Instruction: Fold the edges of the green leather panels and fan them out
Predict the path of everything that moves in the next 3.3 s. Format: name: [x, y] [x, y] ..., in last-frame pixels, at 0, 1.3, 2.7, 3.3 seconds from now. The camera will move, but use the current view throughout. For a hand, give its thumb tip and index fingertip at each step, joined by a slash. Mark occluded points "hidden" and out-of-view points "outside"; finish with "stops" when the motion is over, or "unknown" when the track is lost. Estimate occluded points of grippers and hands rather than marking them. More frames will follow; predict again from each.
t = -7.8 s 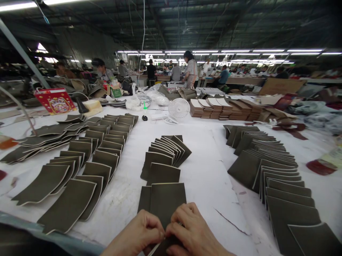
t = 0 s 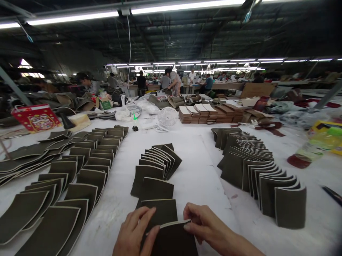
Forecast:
dark green leather panel: [173, 240] outside outside outside
left hand: [158, 229]/[160, 219] outside [157, 236]/[159, 245] outside
right hand: [188, 229]/[189, 226] outside outside outside

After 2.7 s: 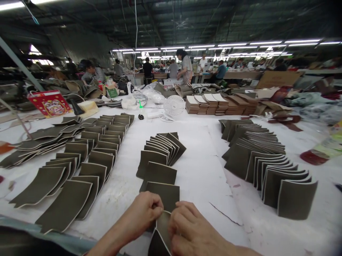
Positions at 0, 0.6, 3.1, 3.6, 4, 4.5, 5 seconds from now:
dark green leather panel: [161, 236] [166, 246] hidden hidden hidden [311, 203] [311, 203]
dark green leather panel: [165, 196] [165, 196] [165, 196] [174, 197] [185, 207] [186, 221] [175, 225]
left hand: [159, 210]/[160, 217] [160, 255]/[164, 255] unknown
right hand: [166, 247]/[177, 246] [180, 248]/[181, 249] unknown

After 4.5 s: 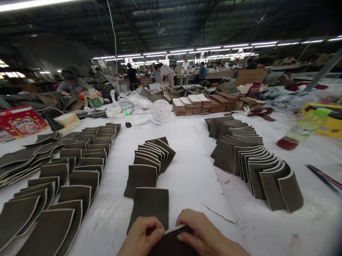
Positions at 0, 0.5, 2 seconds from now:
dark green leather panel: [172, 243] [164, 253] outside
left hand: [165, 230]/[162, 242] [165, 237]/[163, 245] [165, 236]/[158, 245]
right hand: [185, 239]/[178, 233] [172, 246]/[172, 237] outside

